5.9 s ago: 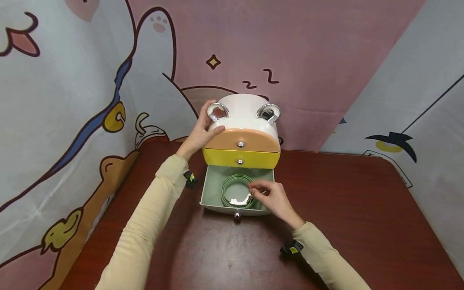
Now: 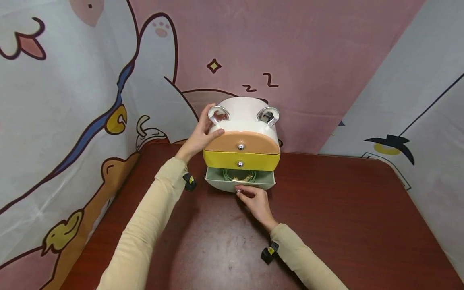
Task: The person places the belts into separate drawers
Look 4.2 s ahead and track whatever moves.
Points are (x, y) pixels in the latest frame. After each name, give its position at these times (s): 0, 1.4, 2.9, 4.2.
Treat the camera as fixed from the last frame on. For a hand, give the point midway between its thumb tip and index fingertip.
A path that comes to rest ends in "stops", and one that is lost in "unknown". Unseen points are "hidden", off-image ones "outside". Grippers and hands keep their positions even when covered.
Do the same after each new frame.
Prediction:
right hand: (241, 191) (241, 184) (241, 177) (241, 178)

